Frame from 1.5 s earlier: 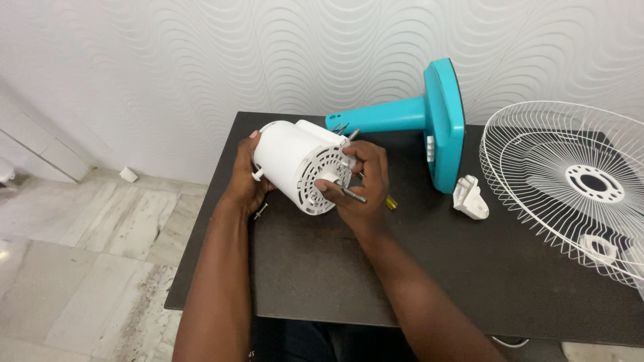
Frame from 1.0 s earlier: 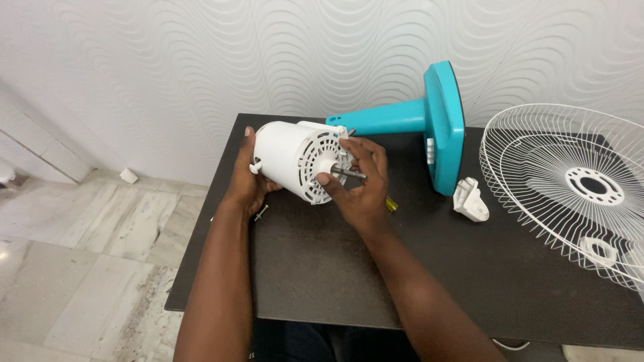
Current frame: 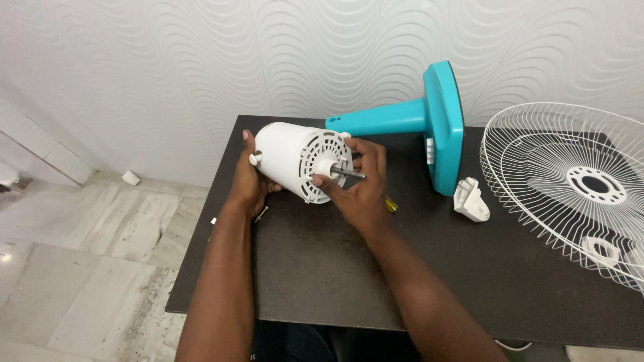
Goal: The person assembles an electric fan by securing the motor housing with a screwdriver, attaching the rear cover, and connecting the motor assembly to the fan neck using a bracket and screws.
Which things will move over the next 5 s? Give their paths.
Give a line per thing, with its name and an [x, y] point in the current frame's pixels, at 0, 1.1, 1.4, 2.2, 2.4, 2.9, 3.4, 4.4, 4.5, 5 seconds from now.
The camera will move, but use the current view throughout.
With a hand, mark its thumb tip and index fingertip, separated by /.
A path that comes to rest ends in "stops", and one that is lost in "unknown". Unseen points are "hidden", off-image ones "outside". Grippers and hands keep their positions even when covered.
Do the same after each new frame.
white fan motor housing: [301, 162] [310, 159] [310, 163] [317, 160] [316, 161] [321, 161] [324, 162] [320, 161] stops
left hand: [243, 131]/[285, 148] [276, 141]/[287, 150] [294, 160]/[266, 130] [307, 152]/[276, 121] [312, 155]/[277, 123] [304, 158]/[280, 121] [329, 205]/[294, 124] [321, 198]/[291, 124] stops
right hand: [310, 180]/[347, 139] [321, 164]/[346, 163] [315, 167]/[343, 154] [338, 153]/[356, 135] [340, 151]/[358, 133] [339, 151]/[361, 134] [336, 153]/[364, 132] [321, 160]/[351, 129] [320, 159]/[352, 129] [321, 162]/[350, 137]

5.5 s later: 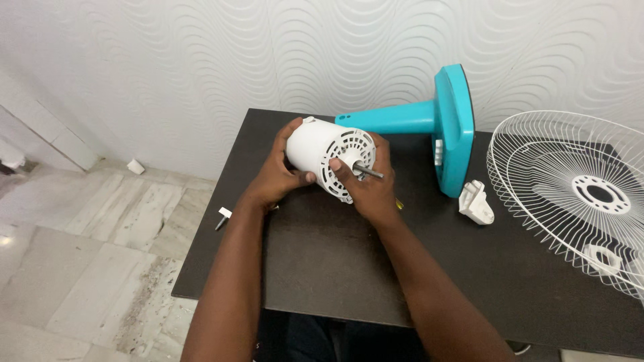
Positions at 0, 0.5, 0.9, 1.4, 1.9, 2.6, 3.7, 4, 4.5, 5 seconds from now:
white fan motor housing: [329, 157] [326, 158] [323, 157] [324, 156] [324, 159] [322, 152] [322, 140] [321, 140] [321, 139] [327, 134]
left hand: [320, 179]/[299, 120] [316, 176]/[297, 122] [311, 171]/[295, 121] [309, 170]/[292, 122] [308, 170]/[294, 123] [289, 149]/[287, 121] [285, 137]/[287, 123] [285, 136]/[287, 123] [283, 135]/[287, 123] [325, 175]/[290, 116]
right hand: [332, 161]/[359, 135] [329, 160]/[355, 137] [321, 162]/[361, 130] [356, 152]/[351, 132] [357, 145]/[349, 142] [349, 169]/[345, 134] [321, 177]/[349, 127] [321, 176]/[342, 129] [320, 176]/[354, 124] [322, 172]/[366, 133]

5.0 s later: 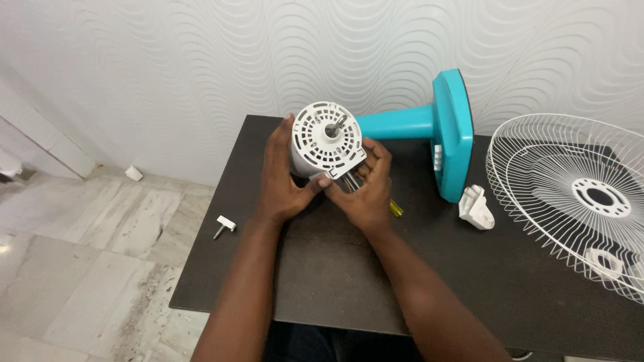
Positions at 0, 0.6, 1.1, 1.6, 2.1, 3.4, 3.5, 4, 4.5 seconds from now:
white fan motor housing: [326, 140] [319, 138] [317, 136] [315, 137] [313, 139] [315, 148] stops
left hand: [325, 180]/[289, 122] [321, 167]/[298, 139] [320, 162]/[294, 136] [313, 160]/[284, 130] [304, 155]/[288, 121] [301, 157]/[291, 125] [300, 157]/[290, 125] [294, 154]/[287, 123] [301, 154]/[294, 123]
right hand: [321, 177]/[365, 138] [323, 175]/[354, 136] [317, 177]/[352, 133] [348, 155]/[343, 147] [345, 156]/[344, 154] [346, 164]/[348, 162] [343, 164]/[345, 159] [325, 178]/[340, 152] [321, 182]/[344, 154]

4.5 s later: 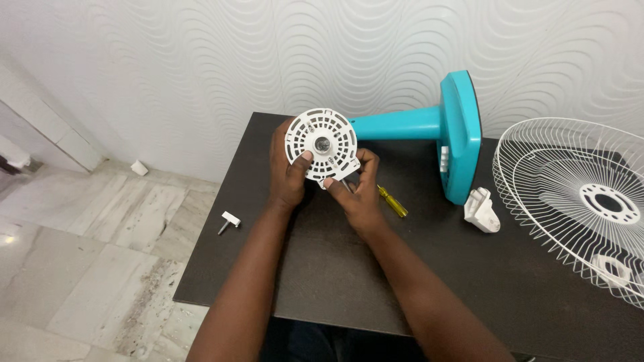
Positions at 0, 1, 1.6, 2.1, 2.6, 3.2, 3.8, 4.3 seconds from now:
white fan motor housing: [321, 147] [320, 149] [318, 151] [317, 147] [308, 141] [299, 135] [308, 136] [307, 136]
white plastic neck bracket: [481, 211] [481, 211] [481, 211] [481, 211] [481, 211] [481, 211] [481, 211] [490, 198]
left hand: [309, 152]/[302, 121] [307, 147]/[290, 121] [308, 152]/[293, 128] [313, 150]/[295, 145] [298, 144]/[279, 143] [291, 140]/[269, 140] [303, 141]/[282, 139] [394, 200]/[393, 186]
right hand: [328, 181]/[352, 153] [321, 186]/[349, 148] [336, 189]/[350, 151] [343, 179]/[348, 147] [341, 180]/[341, 153] [338, 185]/[335, 161] [348, 202]/[349, 192] [464, 215]/[473, 213]

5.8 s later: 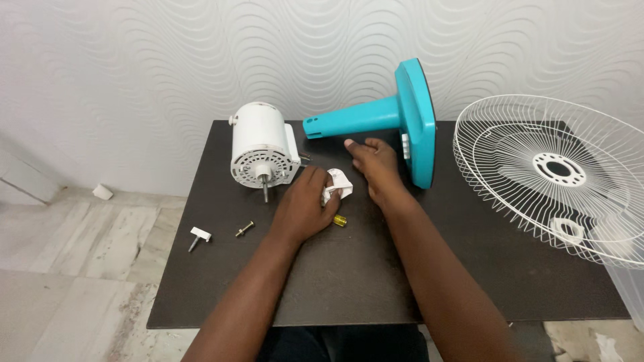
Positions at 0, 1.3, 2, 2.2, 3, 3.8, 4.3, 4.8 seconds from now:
white plastic neck bracket: [337, 186] [312, 178] [301, 174] [300, 176] [303, 177] [312, 186] [296, 171] [301, 172]
teal fan base with neck: [401, 119] [419, 124] [418, 124] [416, 125] [417, 126] [415, 124] [411, 127] [412, 128]
left hand: [338, 193]/[327, 184] [315, 174]/[300, 164] [278, 169]/[286, 159] [277, 167]/[286, 161] [286, 173]/[286, 166] [316, 197]/[319, 180] [318, 197]/[320, 182] [308, 202]/[318, 193]
right hand: [348, 144]/[362, 140] [394, 126]/[373, 121] [394, 124]/[370, 121] [392, 128]/[370, 122] [391, 125]/[372, 123] [392, 125]/[370, 120] [379, 129]/[364, 124] [384, 130]/[369, 123]

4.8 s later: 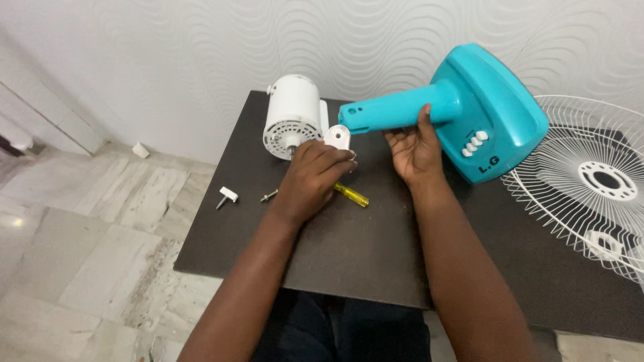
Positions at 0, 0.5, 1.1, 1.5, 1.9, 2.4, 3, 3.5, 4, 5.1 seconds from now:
white plastic neck bracket: [338, 140] [339, 144] [351, 159] [343, 154] [345, 161] [341, 159] [339, 163] [340, 164] [339, 168] [343, 171]
teal fan base with neck: [460, 109] [462, 111] [461, 109] [463, 109] [459, 108] [457, 107] [454, 109] [453, 109] [446, 108] [448, 106]
metal bolt with nut: [269, 196] [269, 196] [269, 196] [269, 196] [269, 196] [269, 196] [269, 196] [277, 193] [299, 193] [342, 143]
left hand: [341, 172]/[353, 164] [345, 174]/[354, 165] [346, 161]/[351, 147] [339, 163]/[346, 152] [339, 159]/[345, 145] [332, 159]/[334, 142] [294, 187]/[280, 164] [282, 192]/[272, 192] [304, 197]/[292, 194] [338, 148]/[339, 136]
right hand: [429, 108]/[411, 101] [428, 109]/[411, 102] [423, 112]/[408, 105] [426, 111]/[408, 103] [422, 113]/[408, 107] [420, 117]/[408, 106] [417, 119]/[405, 109] [415, 118]/[405, 110] [407, 110]/[408, 108] [347, 138]/[349, 148]

